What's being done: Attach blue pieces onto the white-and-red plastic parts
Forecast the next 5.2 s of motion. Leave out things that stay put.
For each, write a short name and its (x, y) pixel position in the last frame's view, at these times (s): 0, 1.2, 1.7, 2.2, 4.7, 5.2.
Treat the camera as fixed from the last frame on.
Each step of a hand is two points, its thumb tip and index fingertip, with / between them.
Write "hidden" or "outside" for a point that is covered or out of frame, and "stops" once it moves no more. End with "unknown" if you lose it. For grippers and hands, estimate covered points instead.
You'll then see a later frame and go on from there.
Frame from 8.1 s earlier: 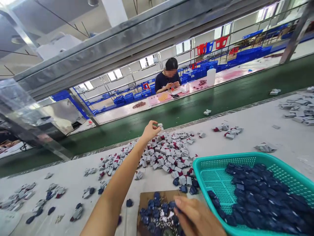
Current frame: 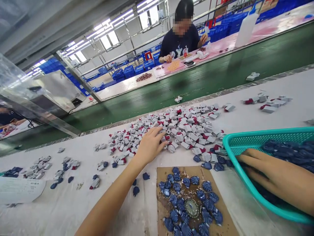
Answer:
white-and-red plastic part: (179, 99) (168, 101) (136, 170) (156, 213) hidden hidden
white-and-red plastic part: (253, 77) (253, 77) (253, 77) (253, 77) (168, 113) (146, 207)
left hand: (165, 142)/(166, 136) (169, 103)/(167, 100) (145, 174)/(142, 167) (167, 228)/(157, 203) (169, 117)/(169, 112) (144, 212)/(142, 207)

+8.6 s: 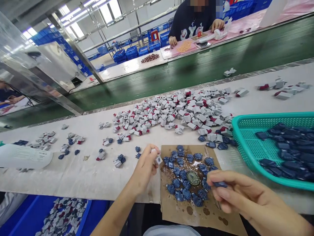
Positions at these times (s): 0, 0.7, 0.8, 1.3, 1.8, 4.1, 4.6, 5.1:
white-and-red plastic part: (157, 157) (162, 178) (162, 178) (169, 180) (169, 184) hidden hidden hidden
dark blue plastic piece: (220, 184) (204, 181) (203, 180) (188, 175) (191, 191) hidden hidden hidden
white-and-red plastic part: (230, 72) (230, 72) (230, 72) (230, 72) (230, 72) (230, 72) (156, 84) (147, 147)
left hand: (158, 149)/(158, 155) (163, 177)/(167, 170) (164, 177)/(168, 171) (171, 184)/(172, 178) (172, 190)/(171, 182) (156, 86)/(154, 82) (158, 89)/(156, 89) (150, 146)/(150, 142)
right hand: (214, 184)/(204, 181) (204, 178)/(199, 176) (204, 177)/(199, 176) (195, 180)/(186, 175) (187, 191)/(192, 188) unknown

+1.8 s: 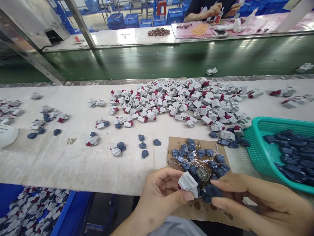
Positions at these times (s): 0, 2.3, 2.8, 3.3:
white-and-red plastic part: (212, 71) (212, 71) (193, 46) (161, 136)
left hand: (197, 193)/(188, 180) (169, 65)/(167, 60) (169, 70)/(166, 70) (167, 138)/(163, 131)

